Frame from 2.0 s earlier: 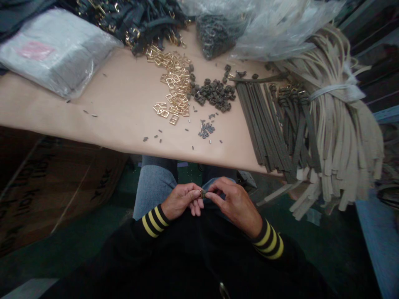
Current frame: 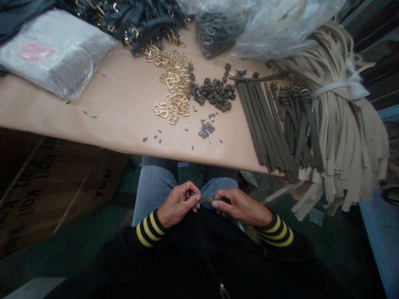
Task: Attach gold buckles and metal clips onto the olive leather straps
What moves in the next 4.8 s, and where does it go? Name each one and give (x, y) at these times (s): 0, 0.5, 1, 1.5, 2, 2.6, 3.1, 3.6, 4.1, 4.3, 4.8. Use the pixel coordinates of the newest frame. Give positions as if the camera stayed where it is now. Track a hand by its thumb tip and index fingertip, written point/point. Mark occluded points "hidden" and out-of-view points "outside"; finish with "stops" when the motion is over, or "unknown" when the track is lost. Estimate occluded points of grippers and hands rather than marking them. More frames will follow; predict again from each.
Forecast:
olive strap with gold buckle: (208, 199) (205, 200) (204, 200) (205, 195) (224, 175) hidden hidden hidden hidden hidden hidden
olive leather strap: (261, 79) (261, 79) (261, 79) (261, 79) (261, 79) (261, 79) (250, 82) hidden hidden hidden hidden
left hand: (202, 196)/(199, 197) (201, 196)/(198, 198) (201, 195)/(200, 199) (199, 191)/(202, 197) (210, 181)/(215, 172) (195, 126)/(195, 124) stops
right hand: (211, 203)/(216, 209) (208, 202)/(210, 210) (207, 202)/(208, 209) (202, 196)/(205, 204) (229, 178)/(230, 186) (279, 88)/(273, 87) (258, 69)/(254, 80) (303, 102)/(305, 107) (272, 106)/(271, 109) (266, 107)/(265, 110) (258, 140)/(260, 146)

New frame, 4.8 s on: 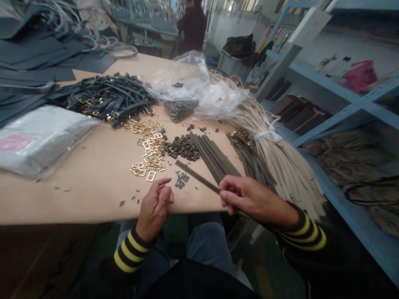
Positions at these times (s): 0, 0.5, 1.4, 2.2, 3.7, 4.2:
olive leather strap: (215, 189) (191, 255) (191, 266) (186, 255) (184, 249) (185, 231)
left hand: (169, 186)/(172, 185) (187, 241)/(178, 258) (185, 264)/(188, 274) (179, 245)/(181, 245) (179, 243)/(178, 239) (166, 205)/(170, 202)
right hand: (220, 193)/(224, 197) (191, 263)/(192, 255) (189, 275)/(190, 274) (187, 259)/(189, 260) (185, 252)/(187, 253) (186, 235)/(189, 238)

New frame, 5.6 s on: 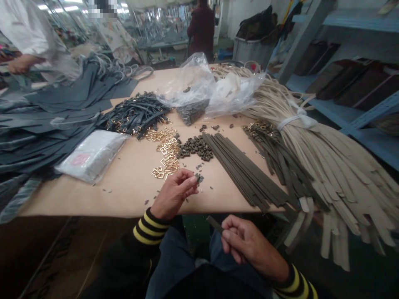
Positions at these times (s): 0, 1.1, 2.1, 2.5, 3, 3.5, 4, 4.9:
olive leather strap: (218, 227) (218, 247) (212, 241) (208, 239) (201, 223) (206, 202) (210, 207) (217, 231)
small olive keeper loop: (198, 176) (206, 237) (209, 239) (206, 238) (199, 222) (209, 205) (213, 210) hidden
left hand: (198, 178)/(194, 180) (204, 236)/(200, 232) (213, 245)/(205, 232) (209, 236)/(207, 244) (196, 217)/(199, 227) (170, 188)/(176, 180) (168, 175)/(169, 181) (211, 246)/(207, 251)
right hand: (219, 232)/(222, 236) (218, 251)/(224, 254) (213, 247)/(218, 249) (206, 243)/(211, 245) (198, 227)/(203, 234) (206, 205)/(209, 213) (210, 211)/(214, 218) (212, 241)/(219, 251)

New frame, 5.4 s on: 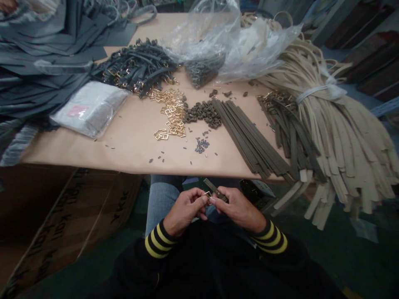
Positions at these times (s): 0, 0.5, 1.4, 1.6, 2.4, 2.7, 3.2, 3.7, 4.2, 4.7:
olive leather strap: (216, 191) (217, 191) (210, 203) (209, 203) (206, 202) (207, 203) (212, 203) (212, 224) (212, 219) (212, 215)
gold buckle: (208, 195) (208, 200) (216, 206) (216, 206) (214, 206) (213, 207) (215, 202) (215, 220) (209, 220) (206, 218)
left hand: (212, 196)/(208, 201) (208, 197)/(203, 201) (215, 204)/(214, 210) (216, 204)/(212, 205) (205, 196)/(204, 200) (212, 203)/(207, 202) (208, 206)/(215, 203) (213, 221)/(214, 223) (209, 221)/(206, 222) (209, 219)/(203, 218)
right hand: (210, 199)/(217, 207) (220, 194)/(219, 198) (215, 204)/(212, 199) (215, 204)/(215, 205) (214, 208)/(213, 206) (213, 208)/(213, 208) (213, 202)/(215, 198) (213, 221)/(212, 217) (210, 220)/(207, 219) (211, 219)/(206, 216)

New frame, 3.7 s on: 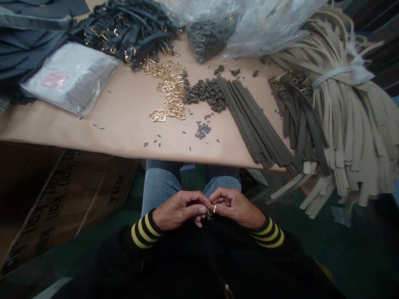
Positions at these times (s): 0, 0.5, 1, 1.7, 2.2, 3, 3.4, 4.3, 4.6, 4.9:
olive leather strap: (209, 213) (210, 208) (209, 203) (210, 199) (209, 206) (210, 206) (204, 200) (209, 186) stops
gold buckle: (213, 208) (206, 209) (203, 206) (205, 199) (203, 205) (203, 204) hidden hidden hidden hidden
small olive keeper loop: hidden hidden hidden hidden hidden hidden hidden hidden (207, 105) (202, 156)
left hand: (211, 210)/(212, 212) (207, 209)/(203, 210) (207, 207)/(200, 206) (206, 198)/(205, 197) (205, 200)/(203, 198) (207, 204)/(197, 198) (203, 199)/(199, 204) (191, 186)/(191, 194) (193, 185)/(193, 193) (194, 185)/(192, 190)
right hand: (211, 209)/(209, 206) (208, 207)/(204, 206) (208, 206)/(203, 204) (207, 201)/(207, 202) (207, 207)/(209, 208) (213, 207)/(213, 208) (206, 204)/(205, 205) (210, 106)/(209, 109) (210, 105)/(209, 109) (202, 161)/(203, 160)

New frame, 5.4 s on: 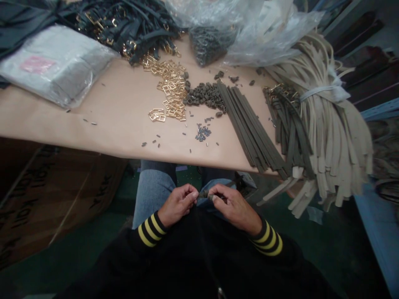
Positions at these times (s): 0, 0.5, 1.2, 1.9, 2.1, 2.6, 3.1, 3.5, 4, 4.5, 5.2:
olive leather strap: (215, 189) (218, 190) (216, 190) (209, 196) (208, 198) (208, 197) (206, 198) (206, 196) (205, 196) (211, 192) (205, 202)
small olive keeper loop: (210, 196) (207, 197) (204, 198) (203, 198) (203, 199) (204, 198) (204, 199) (203, 197) (202, 197) (206, 196) (204, 202)
left hand: (201, 192)/(196, 198) (202, 193)/(198, 199) (201, 196)/(200, 203) (198, 195)/(199, 200) (199, 197)/(200, 199) (199, 198)/(200, 199) (202, 205)/(206, 198) (198, 204)/(199, 201) (198, 199)/(200, 197) (200, 198)/(199, 202) (198, 202)/(198, 205)
right hand: (213, 197)/(210, 201) (210, 199)/(209, 199) (205, 201)/(206, 202) (205, 200)/(205, 201) (206, 200)/(204, 202) (208, 199)/(205, 201) (209, 199)/(209, 200) (212, 197)/(211, 198) (209, 198)/(207, 197) (210, 192)/(207, 181) (208, 205)/(212, 213)

